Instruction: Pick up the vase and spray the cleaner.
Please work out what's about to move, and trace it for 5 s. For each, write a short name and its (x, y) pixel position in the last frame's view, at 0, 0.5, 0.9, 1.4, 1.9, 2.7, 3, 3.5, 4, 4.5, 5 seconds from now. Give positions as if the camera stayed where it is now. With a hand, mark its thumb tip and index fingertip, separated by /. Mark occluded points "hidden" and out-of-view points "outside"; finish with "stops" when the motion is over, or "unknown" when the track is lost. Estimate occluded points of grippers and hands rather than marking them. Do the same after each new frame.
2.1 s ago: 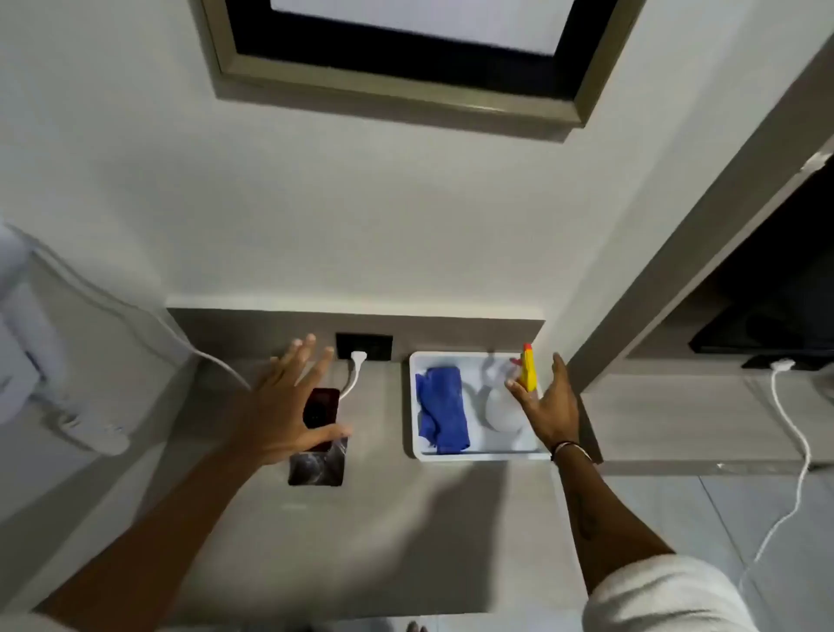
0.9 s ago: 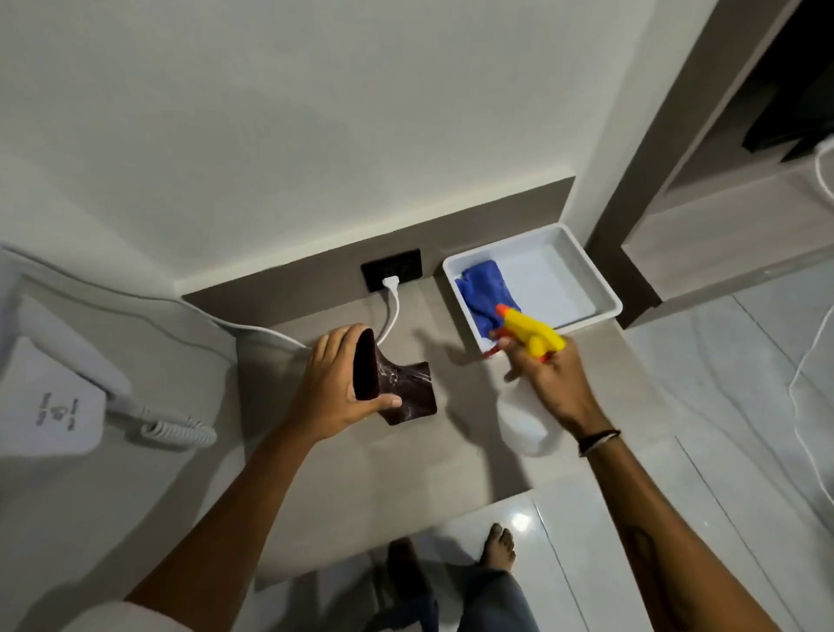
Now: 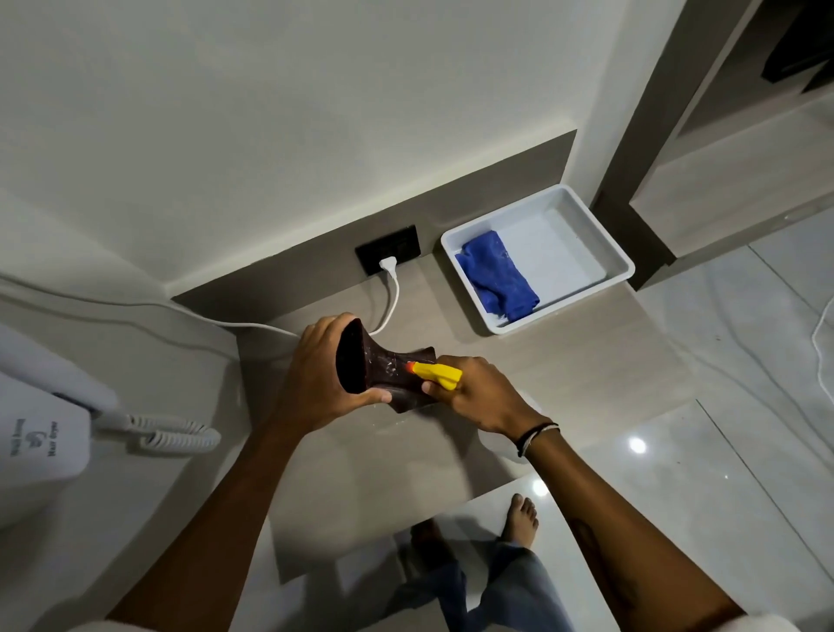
dark red vase: (383, 369) (381, 368) (394, 363) (406, 352) (396, 372) (392, 379) (401, 374) (412, 389) (399, 391) (393, 390) (411, 390)
spray bottle with yellow trigger: (482, 414) (496, 416) (497, 413) (508, 413) (503, 422) (516, 415) (502, 418) (520, 417) (499, 431) (507, 422) (525, 427)
left hand: (392, 393)/(355, 322) (384, 380)/(335, 321) (421, 373)/(366, 309) (451, 383)/(398, 300) (393, 398)/(353, 328) (385, 413)/(346, 336) (404, 400)/(357, 338) (431, 444)/(425, 316) (377, 418)/(374, 334) (375, 416)/(361, 334) (436, 407)/(392, 325)
right hand: (423, 383)/(422, 372) (449, 369)/(444, 355) (449, 365)/(448, 355) (459, 362)/(459, 355) (451, 380)/(454, 377) (452, 388)/(468, 386) (445, 369)/(451, 369) (471, 370)/(472, 364) (438, 393)/(445, 390) (446, 392)/(447, 381) (466, 384)/(468, 376)

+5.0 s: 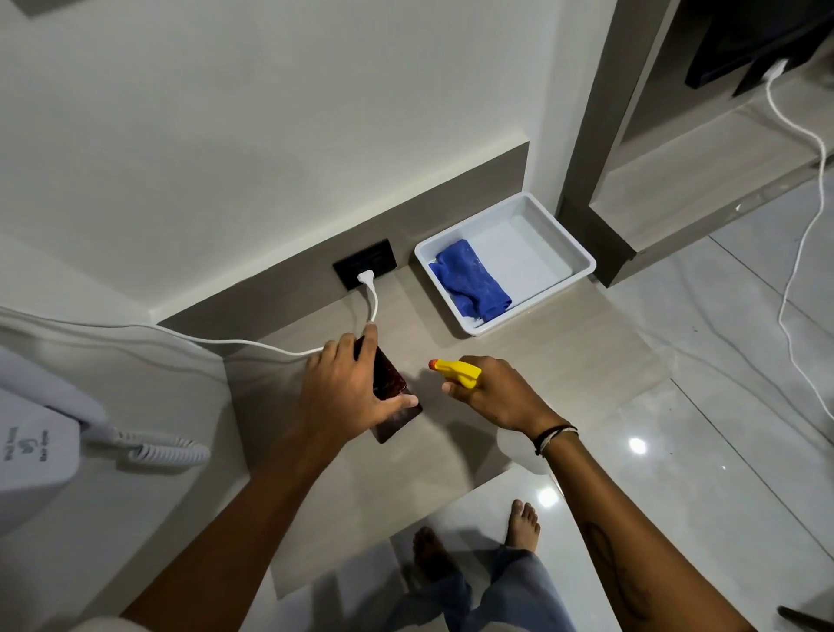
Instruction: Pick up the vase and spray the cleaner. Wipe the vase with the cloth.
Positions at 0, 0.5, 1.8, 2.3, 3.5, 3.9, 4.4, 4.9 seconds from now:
dark red vase: (388, 388) (385, 399) (381, 386) (392, 367) (387, 361) (381, 376) (390, 380) (398, 383)
spray bottle with yellow trigger: (500, 417) (497, 427) (550, 310) (526, 237) stops
blue cloth: (470, 280) (470, 280) (470, 280) (470, 280) (470, 280) (486, 276) (382, 391) (374, 391)
left hand: (414, 403)/(368, 329) (368, 415)/(379, 354) (374, 414)/(355, 348) (404, 405)/(366, 339) (406, 389)/(366, 328) (387, 402)/(349, 338) (384, 402)/(355, 351) (377, 405)/(355, 353)
right hand: (441, 380)/(444, 373) (441, 393)/(445, 388) (513, 264)/(517, 260) (522, 206)/(523, 194) (460, 291)/(444, 258) (499, 277)/(494, 246) (411, 411)/(384, 354) (402, 429)/(377, 365)

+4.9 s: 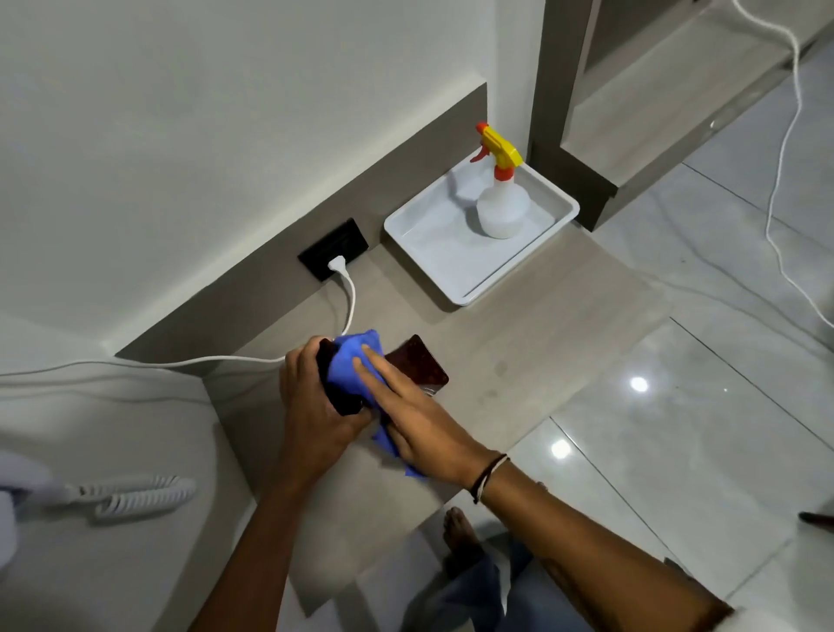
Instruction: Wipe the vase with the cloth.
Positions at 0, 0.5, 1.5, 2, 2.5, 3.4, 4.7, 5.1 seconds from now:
dark red vase: (388, 371) (365, 379) (371, 378) (377, 383) (382, 382) (370, 376) (373, 377) (346, 381)
blue cloth: (365, 384) (410, 362) (448, 374) (438, 374) (451, 351) (405, 352) (431, 363) (372, 366)
left hand: (370, 401)/(336, 348) (371, 405)/(330, 344) (369, 391)/(308, 347) (397, 444)/(320, 335) (359, 422)/(324, 351) (371, 411)/(327, 347) (373, 441)/(308, 337) (352, 417)/(328, 358)
right hand: (403, 419)/(362, 356) (433, 403)/(407, 345) (470, 373)/(454, 332) (446, 368)/(427, 346) (470, 354)/(466, 311) (413, 392)/(395, 336) (437, 359)/(416, 340) (397, 381)/(372, 327)

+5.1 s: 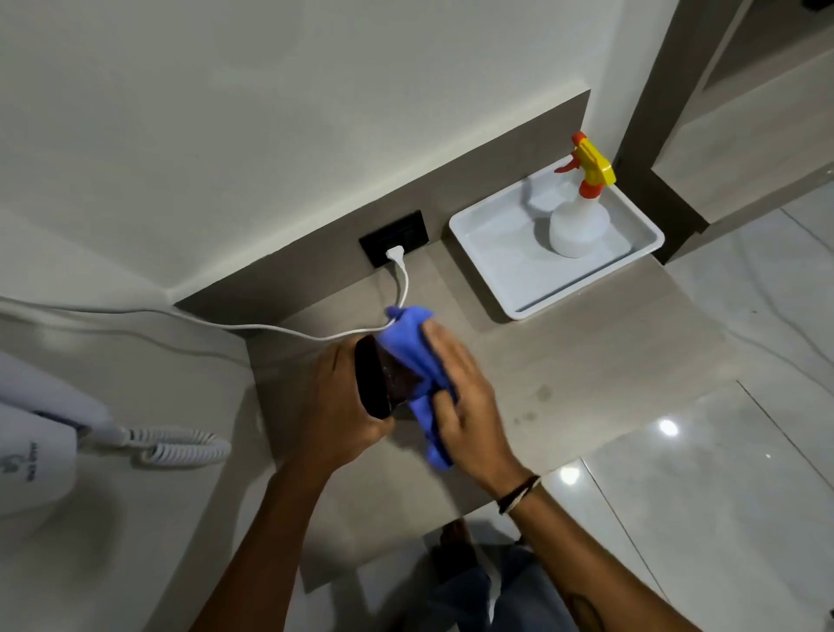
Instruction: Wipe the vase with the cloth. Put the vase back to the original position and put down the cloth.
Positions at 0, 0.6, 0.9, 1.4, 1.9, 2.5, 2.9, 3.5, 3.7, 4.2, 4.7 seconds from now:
dark red vase: (391, 378) (384, 386) (418, 380) (402, 381) (414, 373) (396, 363) (400, 365) (418, 363) (430, 352) (439, 318) (439, 318)
blue cloth: (421, 369) (430, 360) (383, 377) (478, 394) (480, 365) (441, 350) (426, 350) (468, 342) (486, 301) (492, 243) (495, 244)
left hand: (390, 415)/(378, 350) (378, 426)/(351, 369) (385, 415)/(364, 362) (391, 388)/(337, 338) (401, 426)/(359, 333) (390, 400)/(366, 342) (392, 401)/(364, 348) (428, 403)/(376, 334) (464, 380)/(391, 308) (489, 323)/(401, 279) (481, 318)/(406, 278)
right hand: (443, 389)/(429, 330) (454, 404)/(429, 350) (403, 418)/(385, 366) (491, 389)/(472, 357) (489, 361)/(470, 334) (473, 399)/(443, 341) (459, 398)/(429, 343) (494, 369)/(474, 325) (514, 326)/(493, 275) (496, 264)/(486, 229) (491, 268)/(490, 231)

